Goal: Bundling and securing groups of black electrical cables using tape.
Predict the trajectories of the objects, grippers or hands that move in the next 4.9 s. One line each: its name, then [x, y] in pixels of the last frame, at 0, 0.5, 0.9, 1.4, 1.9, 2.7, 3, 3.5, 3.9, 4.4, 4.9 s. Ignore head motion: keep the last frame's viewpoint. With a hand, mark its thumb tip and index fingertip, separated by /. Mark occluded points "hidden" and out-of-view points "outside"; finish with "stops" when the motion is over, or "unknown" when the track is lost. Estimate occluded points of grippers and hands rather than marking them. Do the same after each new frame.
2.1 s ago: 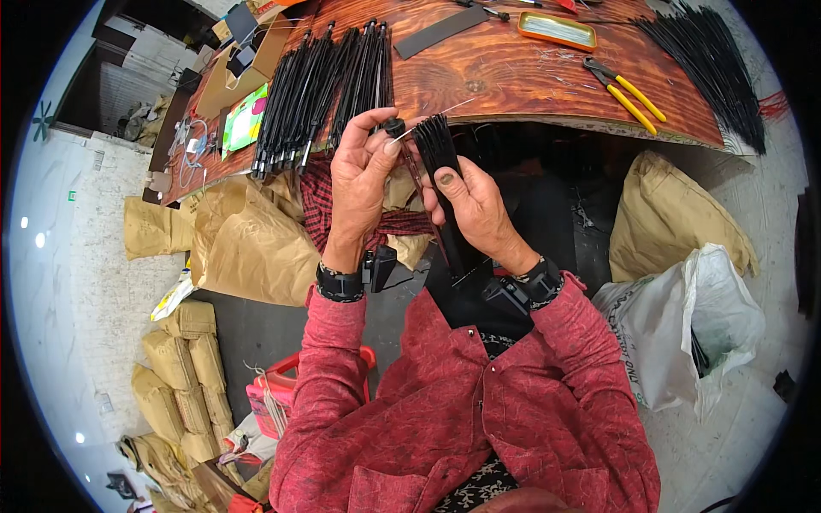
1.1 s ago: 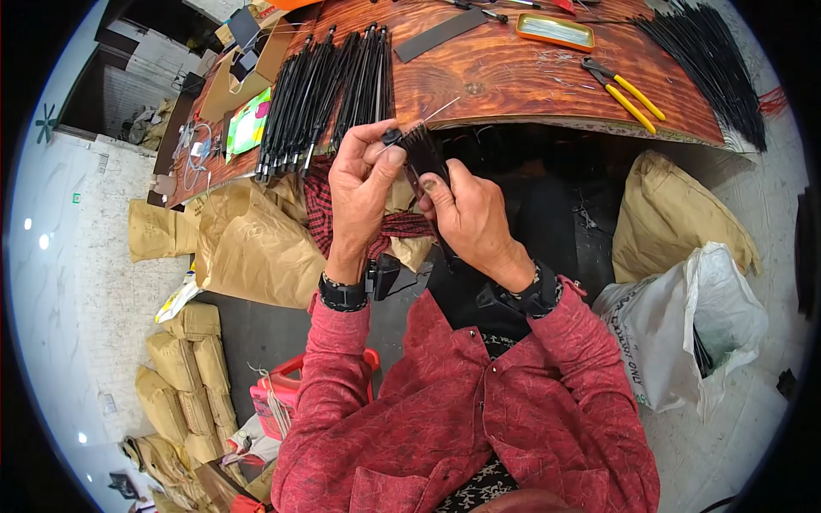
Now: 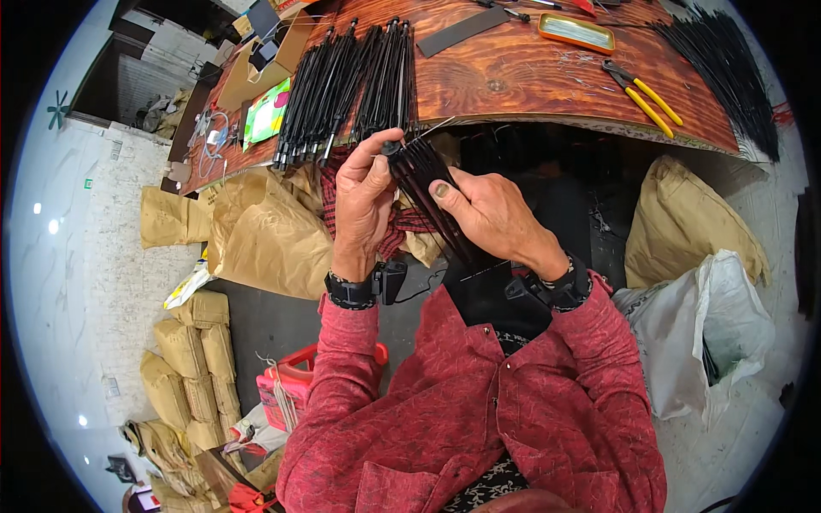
black umbrella rib bundle with cap and wire: [427, 190] [424, 192] [422, 195] [421, 192] [425, 187] [417, 186] [412, 188] [412, 187] [412, 198] [416, 190] [418, 186]
left hand: [377, 158]/[390, 130] [375, 165]/[390, 128] [373, 171]/[389, 133] [380, 164]/[380, 136] [388, 158]/[379, 129] [383, 170]/[366, 143] [374, 173]/[361, 146] [370, 171]/[362, 152] [374, 182]/[367, 157] [354, 186]/[376, 147] [368, 170]/[385, 140]
right hand: [436, 186]/[448, 195] [431, 186]/[439, 191] [428, 186]/[442, 196] [424, 189]/[444, 181] [435, 179]/[452, 172] [425, 179]/[435, 171] [422, 182]/[430, 173] [425, 178]/[434, 174] [427, 184]/[429, 180] [429, 184]/[437, 181] [432, 182]/[442, 181]

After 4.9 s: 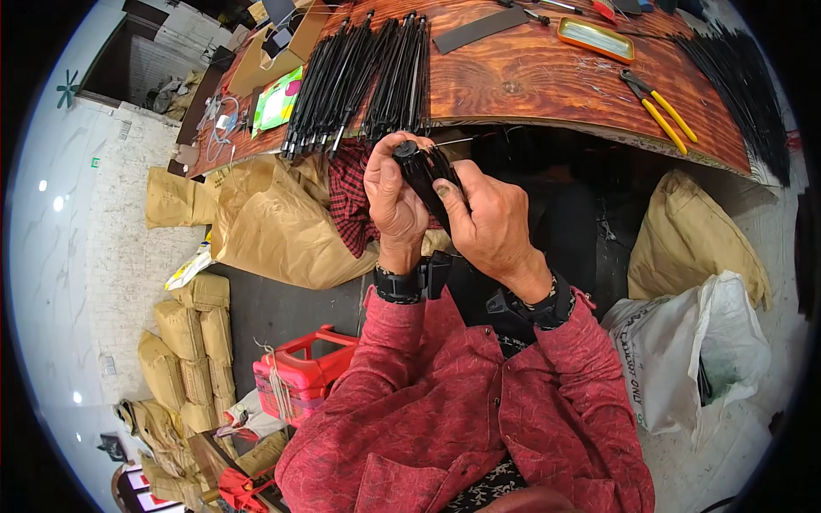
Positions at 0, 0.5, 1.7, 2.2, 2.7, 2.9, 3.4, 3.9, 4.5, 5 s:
left hand: [377, 167]/[396, 137] [385, 160]/[399, 138] [390, 174]/[404, 140] [392, 170]/[403, 132] [383, 163]/[395, 130] [381, 165]/[394, 129] [382, 168]/[399, 134] [385, 169]/[404, 140] [391, 164]/[410, 141] [398, 163]/[411, 140]
right hand: [441, 183]/[451, 182] [442, 184]/[454, 184] [437, 188]/[458, 191] [432, 193]/[455, 181] [431, 208]/[445, 181] [434, 202]/[446, 177] [438, 187]/[444, 175] [442, 181]/[448, 179] [448, 178]/[456, 180] [449, 179]/[466, 186]

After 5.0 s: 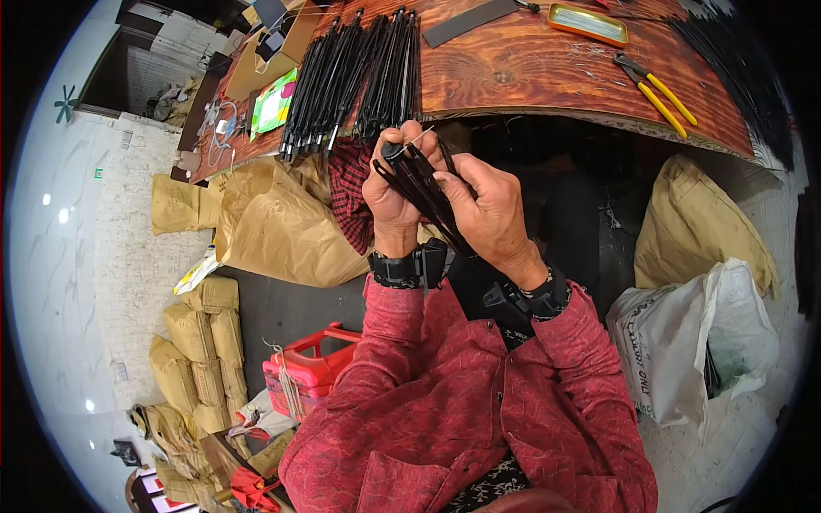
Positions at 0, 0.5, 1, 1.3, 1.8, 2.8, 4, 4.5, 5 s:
black umbrella rib bundle with cap and wire: [422, 189] [430, 187] [419, 185] [414, 180] [410, 184] [396, 185] [397, 184] stops
left hand: [386, 160]/[398, 136] [385, 157]/[397, 119] [387, 170]/[397, 130] [377, 170]/[395, 131] [369, 175]/[398, 137] [362, 185]/[381, 134] [369, 176]/[377, 140] [367, 180]/[378, 136] [364, 174]/[381, 134]
right hand: [439, 174]/[457, 180] [445, 170]/[457, 172] [440, 174]/[452, 170] [425, 192]/[439, 181] [424, 199]/[432, 189] [412, 193]/[425, 194] [419, 191]/[428, 190] [422, 190]/[431, 186] [417, 196]/[424, 187]

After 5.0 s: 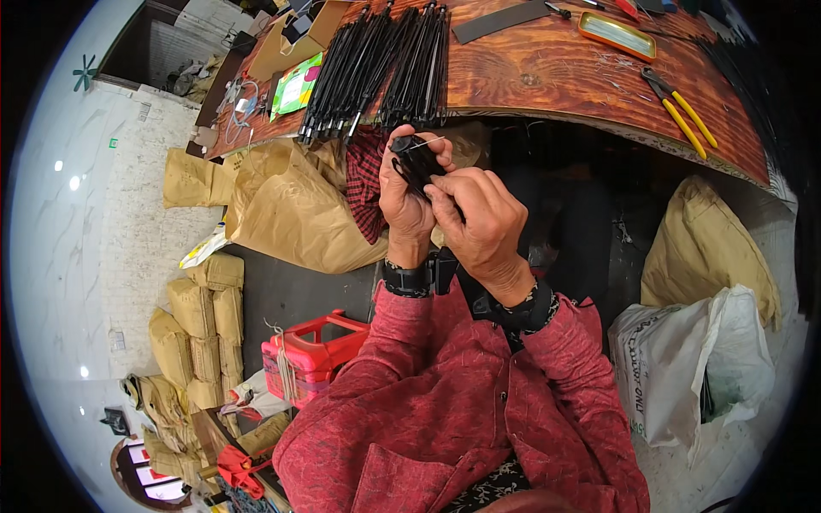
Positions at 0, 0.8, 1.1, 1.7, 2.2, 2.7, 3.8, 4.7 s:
black umbrella rib bundle with cap and wire: [421, 169] [468, 181] [463, 184] [443, 192] [443, 197] [477, 195] [535, 177] [536, 177]
left hand: [386, 162]/[406, 124] [446, 149]/[438, 114] [433, 153]/[434, 118] [394, 158]/[405, 121] [391, 173]/[403, 128] [464, 161]/[457, 123] [542, 189]/[504, 128] [527, 188]/[518, 173]
right hand: [437, 189]/[445, 181] [476, 177]/[477, 170] [475, 177]/[475, 174] [528, 159]/[517, 151] [569, 187]/[570, 181] [496, 193]/[505, 161] [558, 178]/[550, 157] [551, 178]/[543, 156]

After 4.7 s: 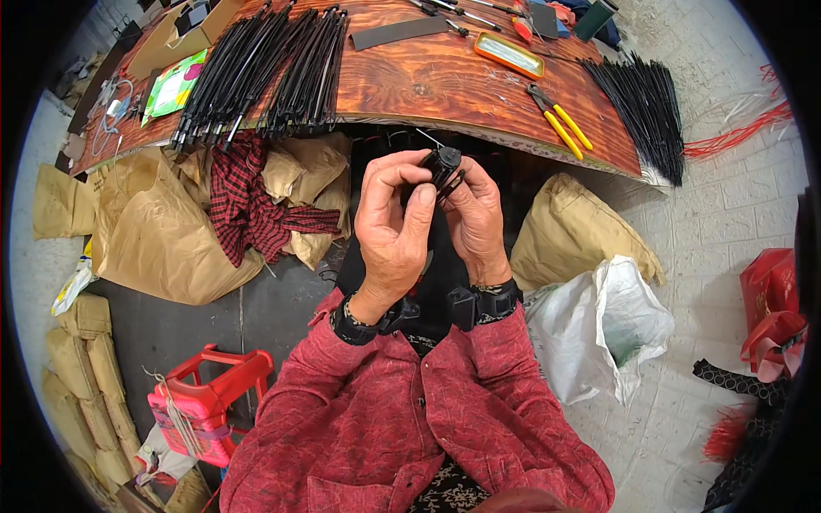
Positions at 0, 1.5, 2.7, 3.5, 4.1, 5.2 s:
black umbrella rib bundle with cap and wire: [440, 180] [414, 186] [386, 200] [389, 204] [388, 205] [383, 195]
left hand: [435, 190]/[426, 176] [391, 177]/[394, 149] [363, 167]/[363, 131] [368, 163]/[369, 132] [368, 166]/[368, 131] [355, 138]/[370, 115]
right hand: [453, 180]/[444, 160] [427, 183]/[427, 166] [393, 182]/[397, 170] [385, 180]/[398, 173] [388, 183]/[404, 175] [387, 174]/[400, 167]

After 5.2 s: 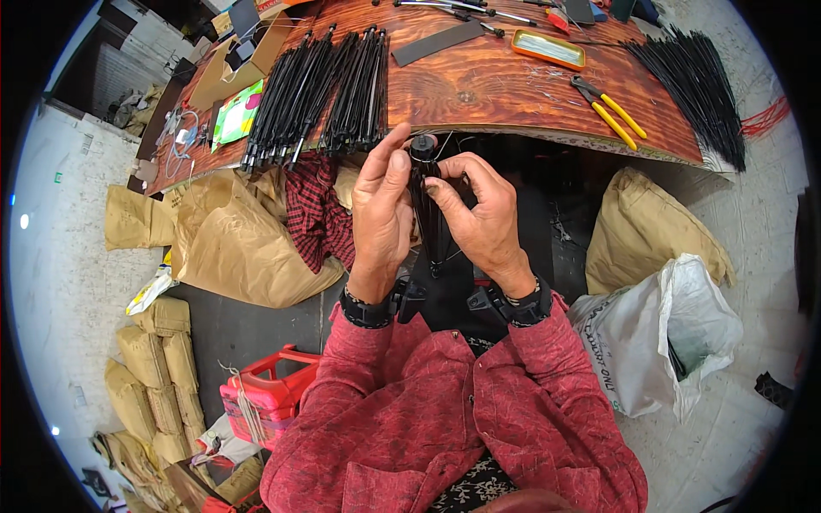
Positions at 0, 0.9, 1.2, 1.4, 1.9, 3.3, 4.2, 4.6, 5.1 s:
left hand: [394, 153]/[407, 130] [398, 160]/[409, 141] [403, 173]/[404, 142] [407, 180]/[406, 144] [406, 179]/[404, 145] [418, 181]/[412, 149] [411, 184]/[407, 162] stops

